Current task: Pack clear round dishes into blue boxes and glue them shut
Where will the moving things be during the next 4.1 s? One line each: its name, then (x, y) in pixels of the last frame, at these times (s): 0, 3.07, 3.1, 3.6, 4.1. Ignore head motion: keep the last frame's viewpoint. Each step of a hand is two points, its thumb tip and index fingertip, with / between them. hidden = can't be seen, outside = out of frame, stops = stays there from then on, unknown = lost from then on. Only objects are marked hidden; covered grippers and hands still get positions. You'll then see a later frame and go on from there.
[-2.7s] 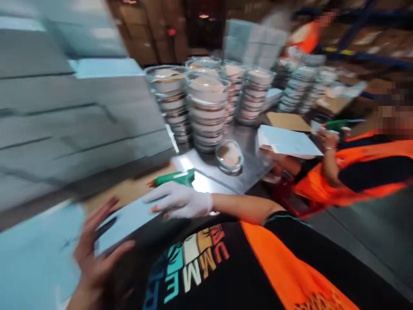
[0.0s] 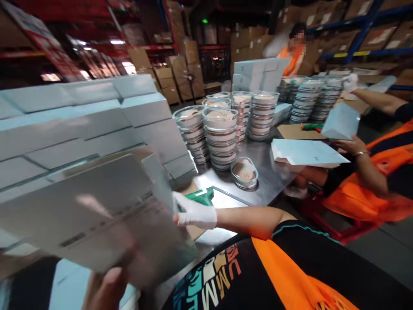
green hot glue gun: (200, 197) (206, 188) (201, 195) (200, 174) (204, 199)
light blue cardboard box: (103, 217) (160, 226) (161, 228) (161, 223) (159, 227)
right hand: (166, 226)/(161, 195) (194, 205)/(197, 197) (193, 208)/(195, 200) (193, 191)/(200, 191) (195, 182)/(199, 187)

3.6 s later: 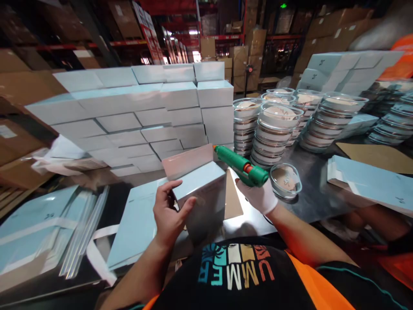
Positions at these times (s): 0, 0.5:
green hot glue gun: (240, 165) (235, 190)
left hand: (194, 194)/(179, 184) (179, 193)/(173, 182)

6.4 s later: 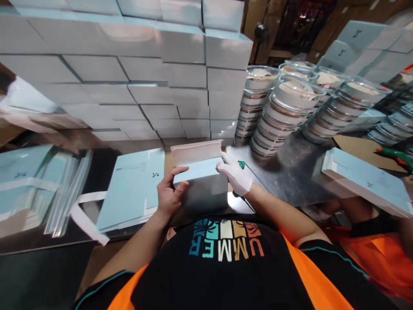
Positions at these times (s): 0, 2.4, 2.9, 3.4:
light blue cardboard box: (200, 179) hidden hidden outside
right hand: (214, 162)/(209, 157) (208, 193)/(205, 181) stops

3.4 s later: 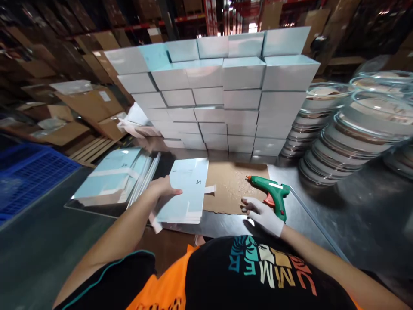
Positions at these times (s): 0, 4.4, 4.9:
green hot glue gun: (271, 189) hidden (280, 196)
light blue cardboard box: (186, 188) (265, 228) (289, 243)
left hand: (182, 192)/(171, 182) (227, 188)/(221, 171) (244, 201)/(232, 180)

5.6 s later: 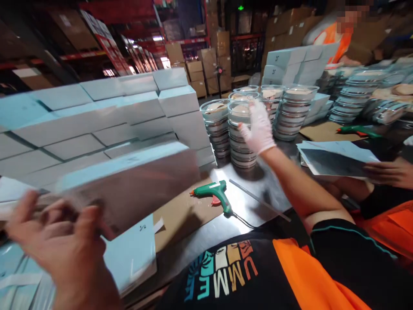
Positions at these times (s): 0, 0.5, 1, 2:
light blue cardboard box: (168, 191) (159, 178) (170, 179) (175, 186)
clear round dish: (244, 112) (245, 108) (246, 105) (244, 101)

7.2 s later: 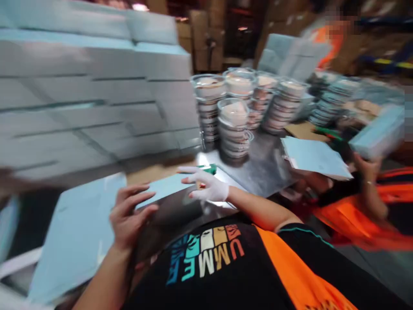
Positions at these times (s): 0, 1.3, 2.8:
light blue cardboard box: (171, 202) (175, 177) outside
right hand: (178, 200)/(175, 188) (180, 176)/(180, 159) (187, 201)/(179, 195)

